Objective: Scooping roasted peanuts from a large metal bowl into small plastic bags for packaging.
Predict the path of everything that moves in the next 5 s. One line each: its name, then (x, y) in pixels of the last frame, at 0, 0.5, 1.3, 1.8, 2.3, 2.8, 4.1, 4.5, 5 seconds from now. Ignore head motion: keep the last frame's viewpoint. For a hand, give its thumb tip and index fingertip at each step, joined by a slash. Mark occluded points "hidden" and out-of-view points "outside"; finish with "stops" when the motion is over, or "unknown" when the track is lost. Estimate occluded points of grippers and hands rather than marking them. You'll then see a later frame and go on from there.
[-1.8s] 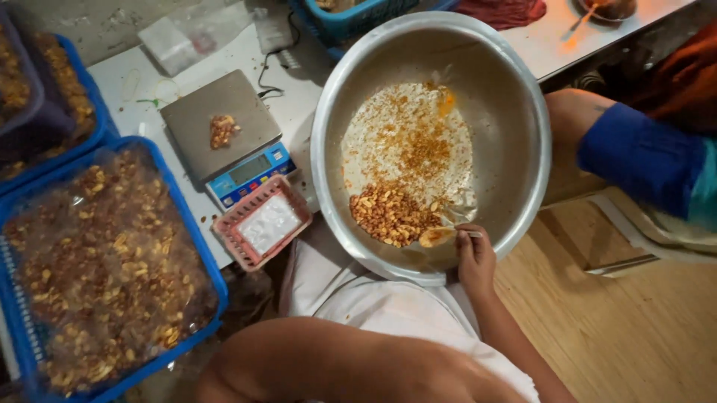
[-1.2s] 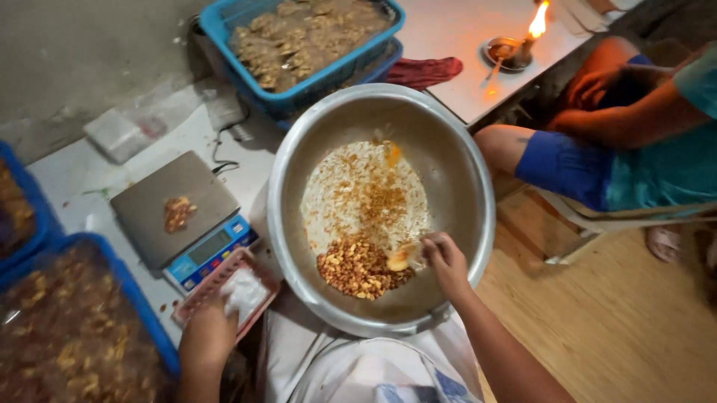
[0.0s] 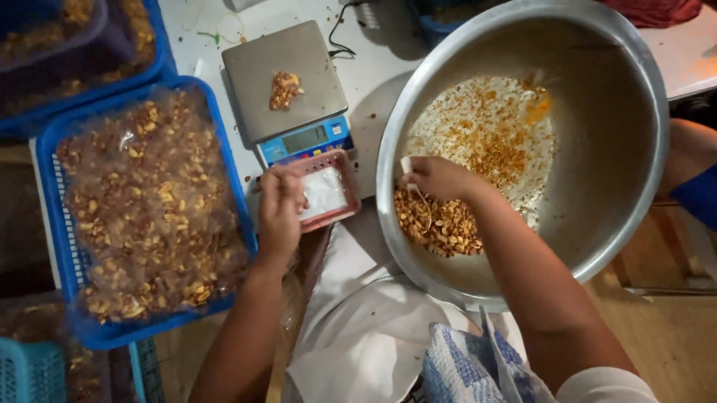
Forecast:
white plastic spoon: (414, 193) (487, 175) (546, 188) (567, 187) (567, 212) (484, 235) (568, 220) (507, 233) (523, 227)
small clear peanut bag: (286, 90) (286, 90) (286, 90) (286, 90) (286, 90) (293, 86) (466, 235) (463, 219) (457, 199)
small clear peanut bag: (300, 193) (427, 219) (437, 207) (471, 215) (415, 164) hidden (253, 91) stops
left hand: (287, 179)/(302, 175) (423, 218)/(423, 208) (437, 200)/(459, 198) (474, 235)/(473, 225) (400, 152)/(420, 163) (308, 101)/(308, 90) (477, 252)/(483, 221) (487, 238)/(483, 203) (464, 219)/(471, 194)
right hand: (410, 180)/(406, 179) (498, 153)/(494, 155) (581, 178)/(570, 184) (607, 191)/(600, 194) (599, 226)/(600, 224) (501, 231)/(497, 238) (605, 225)/(594, 223) (536, 222)/(527, 227) (557, 220)/(549, 222)

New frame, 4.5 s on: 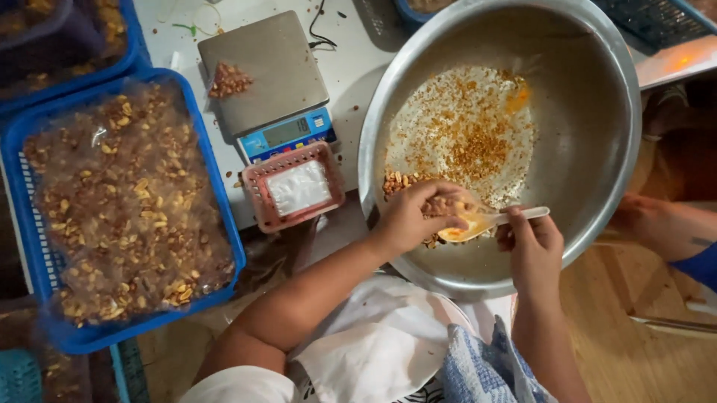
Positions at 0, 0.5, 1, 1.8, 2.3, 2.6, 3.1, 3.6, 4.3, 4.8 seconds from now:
white plastic spoon: (488, 221) (504, 214) (562, 199) (477, 205) (515, 199) (536, 205) (535, 205) (480, 208) (472, 201) (494, 189)
small clear peanut bag: (444, 207) (437, 187) (455, 221) (317, 141) (246, 99) (246, 99) (246, 99) (269, 91) (416, 204) (416, 219)
small clear peanut bag: (229, 81) (229, 81) (229, 81) (218, 89) (393, 162) (444, 225) (336, 131) (232, 83) (266, 98) (266, 98)
left hand: (468, 225)/(464, 191) (445, 207)/(451, 182) (454, 243)/(466, 199) (280, 84)/(247, 51) (383, 143)/(390, 137) (442, 253)/(462, 210) (350, 134)/(352, 126) (313, 92)/(247, 49) (434, 225)/(437, 182) (429, 244)/(439, 201)
right hand: (515, 208)/(507, 213) (536, 205)/(528, 207) (596, 208)/(588, 203) (503, 195)/(495, 200) (551, 195)/(541, 194) (571, 216)/(564, 207) (568, 207)/(567, 206) (505, 207)/(503, 201) (476, 204)/(473, 198) (523, 189)/(519, 189)

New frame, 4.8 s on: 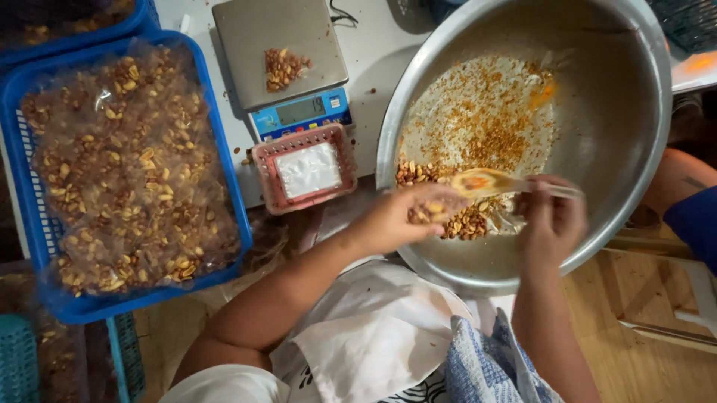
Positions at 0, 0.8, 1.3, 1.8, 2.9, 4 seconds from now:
white plastic spoon: (511, 185) (546, 207) (532, 202) (523, 199) (413, 163) (477, 225)
small clear peanut bag: (432, 209) (280, 60) (127, 65) hidden hidden hidden
small clear peanut bag: (285, 68) (264, 48) (125, 61) hidden hidden hidden
small clear peanut bag: hidden hidden hidden hidden (320, 168) (294, 82)
left hand: (441, 237)/(455, 193) (308, 69)/(302, 53) (104, 39)/(131, 41) (131, 69)/(105, 47) (320, 156)/(337, 171) (305, 75)/(304, 69)
right hand: (542, 187)/(537, 186) (580, 213)/(577, 211) unknown

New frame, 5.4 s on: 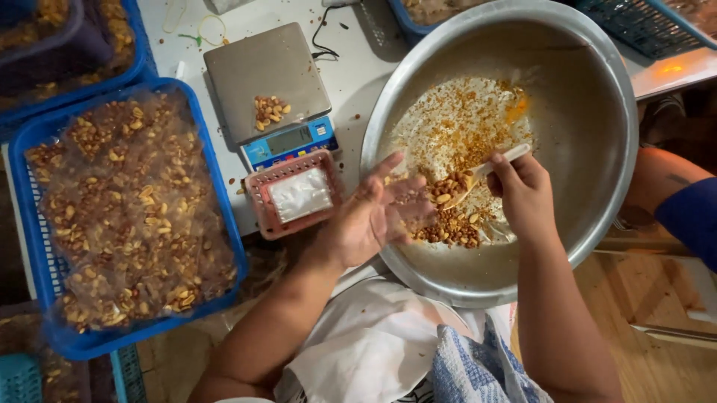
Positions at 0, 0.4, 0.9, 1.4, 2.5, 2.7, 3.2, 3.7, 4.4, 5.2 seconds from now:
white plastic spoon: (475, 177) (513, 171) (526, 174) (477, 194) (495, 174) (512, 182) (509, 177) (504, 200) (495, 206) (452, 209)
small clear peanut bag: (270, 111) (270, 111) (270, 111) hidden (420, 222) (422, 220) (348, 177) (281, 75) (256, 104) (256, 104)
small clear peanut bag: (406, 201) (439, 204) (451, 210) (284, 76) (259, 86) (259, 86) (259, 86) (330, 145) (434, 230) (403, 205)
left hand: (383, 184)/(399, 155) (444, 221)/(444, 214) (458, 231)/(465, 204) (296, 77)/(297, 68) (422, 248)/(433, 203) (422, 247)/(433, 194) (337, 174)/(355, 166) (299, 85)/(277, 52) (432, 214)/(434, 209) (407, 171)/(422, 182)
right hand: (496, 156)/(486, 163) (543, 159)/(535, 161) (559, 164)/(549, 167) (503, 188)/(494, 189) (522, 174)/(519, 171) (545, 190)/(542, 186) (542, 175)/(539, 175) (533, 194)/(523, 195) (516, 201)/(509, 201) (461, 204)/(459, 207)

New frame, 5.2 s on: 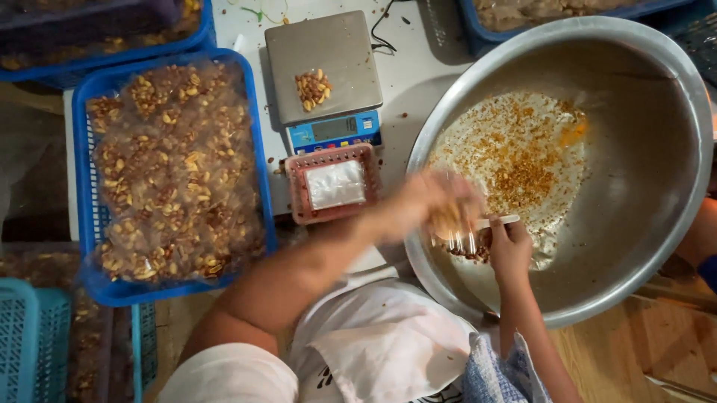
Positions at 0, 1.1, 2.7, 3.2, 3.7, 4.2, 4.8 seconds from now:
white plastic spoon: (486, 224) (541, 192) hidden hidden hidden (496, 251) (558, 298)
small clear peanut bag: (313, 88) (467, 217) (273, 97) (61, 71) hidden hidden hidden
small clear peanut bag: (453, 215) (320, 55) (280, 102) (69, 71) hidden hidden hidden
left hand: (460, 181)/(473, 194) (463, 239)/(485, 214) (261, 81)/(246, 60) (53, 58)/(69, 62) (133, 107)/(128, 86) (315, 177)/(309, 158) (335, 199)/(329, 174)
right hand: (496, 221)/(493, 223) (562, 189)/(554, 187) unknown

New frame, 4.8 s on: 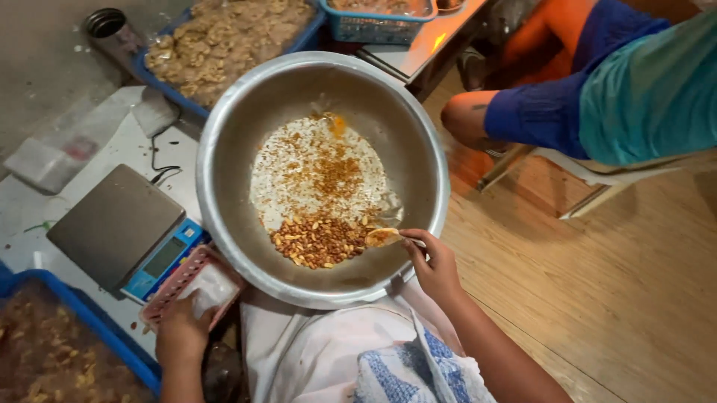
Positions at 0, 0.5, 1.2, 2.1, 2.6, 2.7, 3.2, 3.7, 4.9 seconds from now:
white plastic spoon: (394, 236) (415, 222) (445, 187) (380, 212) (294, 251) (290, 246) (316, 203) (335, 161) (341, 237)
large metal bowl: (323, 179) (323, 179) (344, 138) (314, 166) stops
small clear peanut bag: hidden hidden hidden (205, 287) (209, 287) (208, 288) (200, 258) (297, 236) (132, 242)
left hand: (214, 306)/(196, 291) (201, 291)/(193, 275) (228, 248)/(182, 226) (204, 300)/(198, 281) (210, 304)/(197, 288) (201, 296)/(196, 290) (191, 251)/(208, 243) (305, 241)/(309, 239) (185, 251)/(159, 239)
right hand: (407, 243)/(401, 235) (434, 231)/(425, 221) (462, 179)/(458, 178) (380, 194)/(386, 195) (282, 246)/(291, 245) (276, 243)/(286, 243) (313, 187)/(318, 198) (344, 142)/(345, 151) (330, 231)/(338, 229)

